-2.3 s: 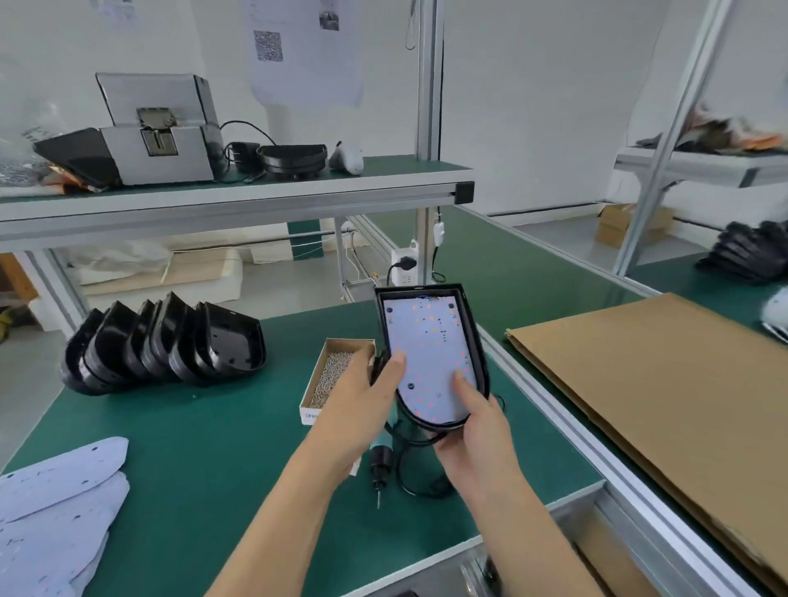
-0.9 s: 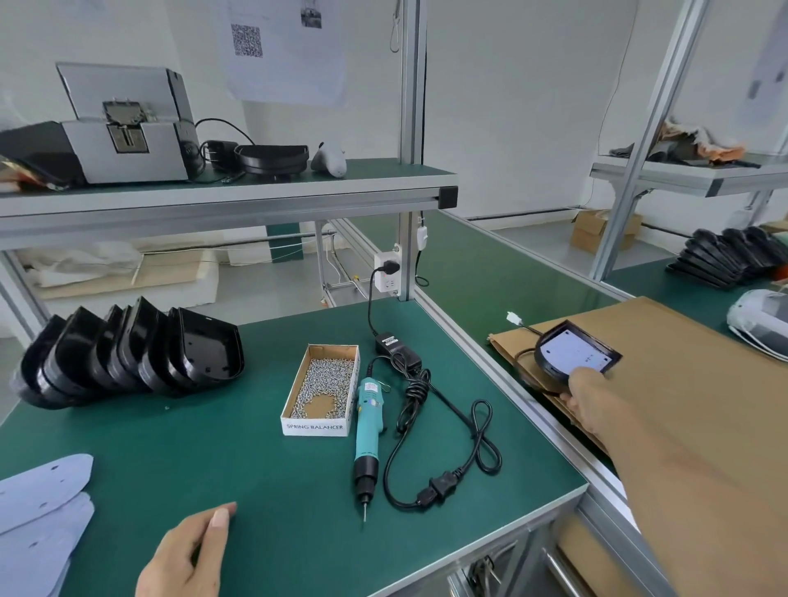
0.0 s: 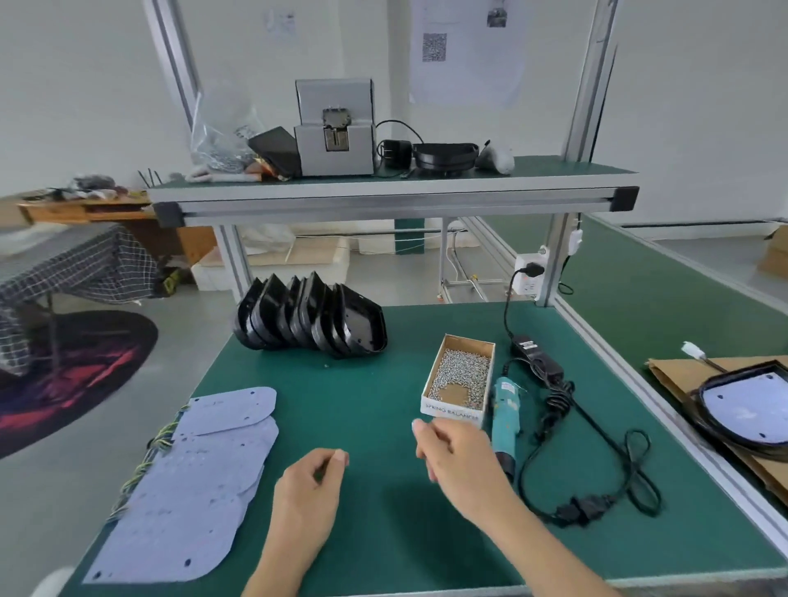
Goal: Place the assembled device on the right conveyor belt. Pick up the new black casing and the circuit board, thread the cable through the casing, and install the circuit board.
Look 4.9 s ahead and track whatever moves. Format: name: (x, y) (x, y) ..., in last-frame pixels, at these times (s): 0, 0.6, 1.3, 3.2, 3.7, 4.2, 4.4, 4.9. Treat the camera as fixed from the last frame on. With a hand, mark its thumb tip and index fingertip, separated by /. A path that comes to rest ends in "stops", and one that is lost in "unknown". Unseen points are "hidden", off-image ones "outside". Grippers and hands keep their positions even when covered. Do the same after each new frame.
black plastic casing: (361, 322) (361, 322) (356, 318) (193, 464) stops
white LED circuit board with black cable: (224, 446) (224, 446) (224, 446) (224, 446) (235, 434) (224, 446) (229, 433) (231, 370)
left hand: (338, 455)/(348, 472) (331, 458)/(340, 486) (331, 456)/(328, 489) unknown
right hand: (411, 426)/(424, 467) (365, 421)/(365, 435) (365, 343)/(372, 353) (168, 444)/(170, 457) (166, 428)/(178, 427) (180, 399)/(189, 408) (179, 385)/(189, 395) (165, 302)/(168, 317)

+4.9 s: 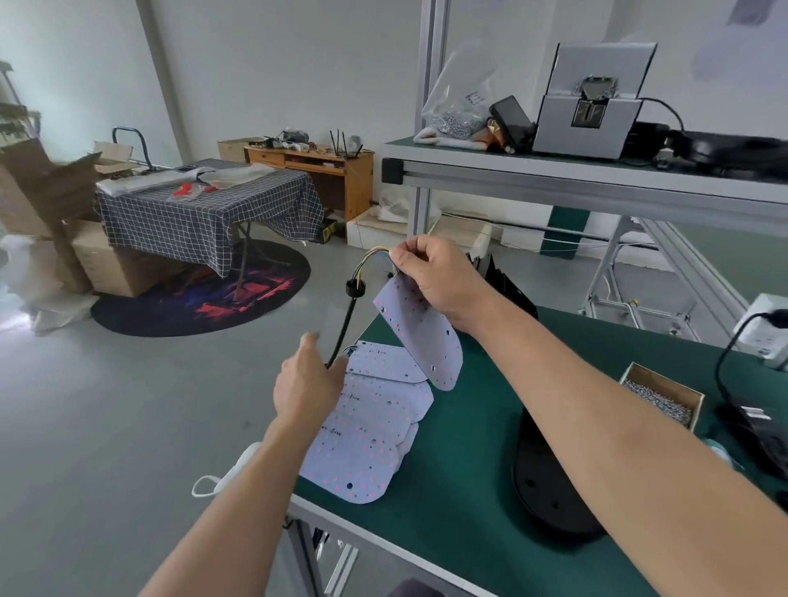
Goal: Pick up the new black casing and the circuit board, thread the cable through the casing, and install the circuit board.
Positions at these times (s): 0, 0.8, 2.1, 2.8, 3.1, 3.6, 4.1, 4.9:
black plastic casing: (549, 482) (549, 482) (549, 482) (581, 435) (597, 429) (695, 329) (617, 377) (578, 419)
white LED circuit board with black cable: (421, 330) (580, 325) (634, 548) (653, 523) (695, 535) (761, 421) (690, 474) (672, 517)
left hand: (340, 357)/(318, 348) (243, 308)/(236, 318) (545, 375)/(545, 400) (582, 405)/(550, 324) (531, 348)/(587, 360) (539, 483)/(521, 490) (593, 354)/(618, 350) (548, 357)/(570, 371)
right hand: (393, 251)/(395, 265) (588, 240)/(584, 253) (599, 452)/(635, 455) (605, 399)/(631, 423) (621, 388)/(611, 410) (719, 323)/(688, 325) (643, 347)/(627, 362) (608, 371)/(612, 407)

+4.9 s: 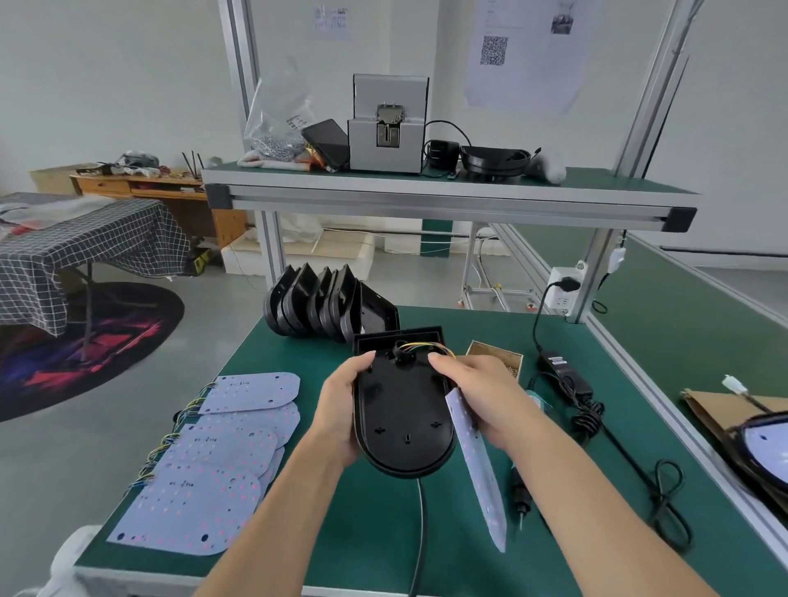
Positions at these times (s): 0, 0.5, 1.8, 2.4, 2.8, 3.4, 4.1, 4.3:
black plastic casing: (404, 404) (392, 400) (415, 421) (415, 427) (418, 435) (440, 432) (456, 447) (446, 449)
white LED circuit board with black cable: (478, 465) (473, 477) (415, 419) (421, 425) (425, 433) (454, 429) (475, 444) (457, 449)
left hand: (378, 354)/(404, 362) (369, 362)/(383, 366) (381, 354)/(404, 365) (337, 351)/(405, 362) (397, 391)/(414, 397) (419, 394)/(439, 384) (431, 380)/(456, 383) (395, 349)/(432, 363)
right hand: (427, 355)/(436, 385) (439, 396)/(445, 351) (448, 364)/(431, 349) (434, 375)/(470, 319) (439, 386)/(448, 340) (462, 374)/(456, 364) (483, 394)/(470, 375) (461, 400)/(462, 379)

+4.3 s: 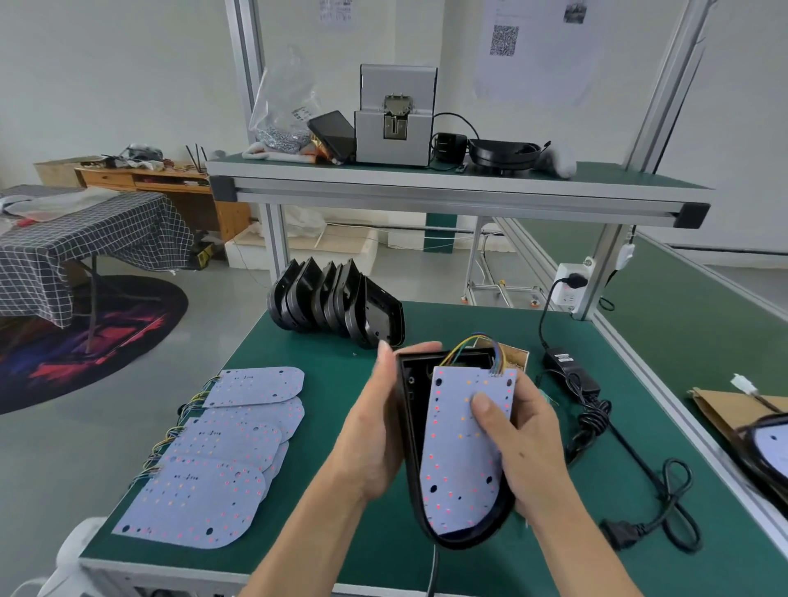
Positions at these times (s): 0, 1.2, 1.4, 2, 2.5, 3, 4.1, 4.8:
black plastic casing: (453, 446) (411, 428) (410, 431) (429, 438) (410, 438) (396, 436) (402, 440) (403, 438)
white LED circuit board with black cable: (464, 446) (436, 452) (437, 455) (517, 497) (463, 511) (457, 495) (438, 506) (446, 518)
left hand: (403, 344)/(439, 358) (395, 355)/(408, 380) (396, 357)/(411, 377) (389, 354)/(404, 383) (382, 349)/(400, 380) (375, 347)/(384, 381) (385, 350)/(391, 384) (391, 346)/(404, 377)
right hand: (470, 397)/(470, 375) (423, 376)/(422, 361) (412, 384)/(418, 372) (422, 368)/(426, 369) (398, 366)/(403, 370) (398, 386)/(389, 368) (395, 377)/(378, 376) (400, 393)/(391, 380)

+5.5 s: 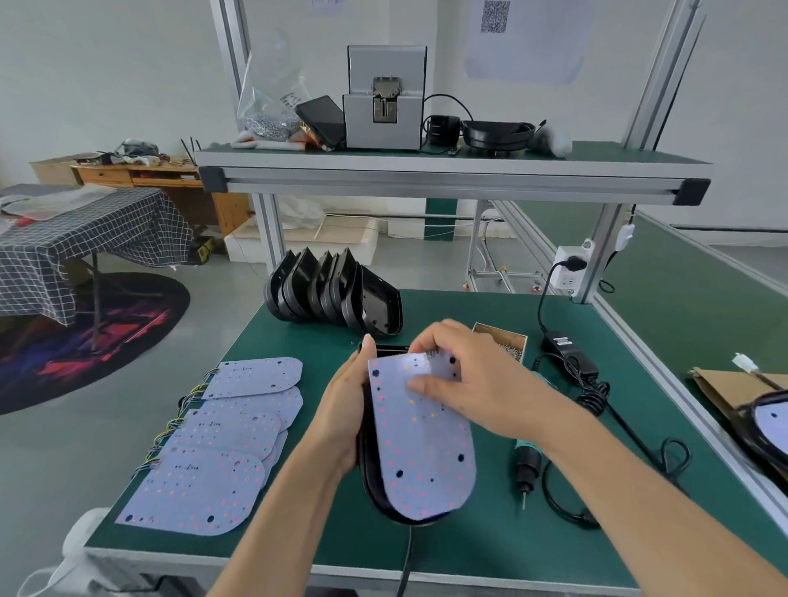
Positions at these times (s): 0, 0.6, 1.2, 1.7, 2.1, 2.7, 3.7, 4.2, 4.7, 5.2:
black plastic casing: (404, 433) (414, 430) (419, 431) (427, 427) (422, 433) (427, 441) (431, 439) (430, 434) (431, 429) (433, 425)
left hand: (376, 338)/(408, 374) (369, 330)/(412, 363) (397, 395)/(410, 398) (356, 352)/(388, 345) (400, 380)/(396, 362) (407, 372)/(401, 366) (395, 366)/(399, 357) (381, 360)/(387, 386) (380, 359)/(395, 370) (394, 362)/(400, 348)
right hand: (408, 380)/(413, 362) (410, 394)/(453, 319) (423, 384)/(460, 319) (436, 380)/(469, 321) (431, 370)/(440, 335) (435, 370)/(430, 362) (433, 367)/(433, 353) (455, 363)/(438, 359) (448, 368)/(440, 348) (456, 362)/(444, 344)

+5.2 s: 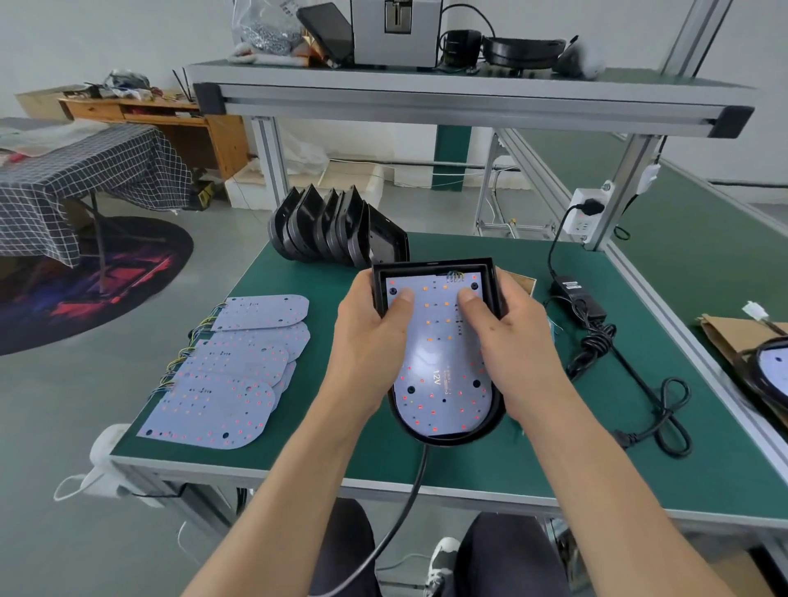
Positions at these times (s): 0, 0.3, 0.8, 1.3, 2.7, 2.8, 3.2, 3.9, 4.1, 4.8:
black plastic casing: (441, 351) (441, 354) (445, 357) (471, 347) (461, 399) (445, 399) (453, 407) (448, 403) (444, 408) (470, 371)
white LED circuit board with black cable: (441, 353) (441, 355) (443, 359) (471, 352) hidden hidden hidden hidden hidden hidden
left hand: (403, 289)/(409, 276) (400, 292)/(412, 275) (411, 299)/(419, 283) (426, 303)/(417, 325) (433, 267)/(432, 261) (430, 263)/(426, 252) (446, 253)/(444, 239) (447, 250)/(452, 233) (446, 254)/(450, 238) (436, 252)/(445, 251)
right hand: (466, 291)/(455, 272) (462, 292)/(454, 276) (469, 295)/(461, 284) (484, 295)/(470, 289) (432, 293)/(420, 292) (431, 301)/(421, 299) (442, 320)/(428, 320) (435, 327)/(422, 321) (435, 341)/(423, 335) (458, 325)/(459, 305)

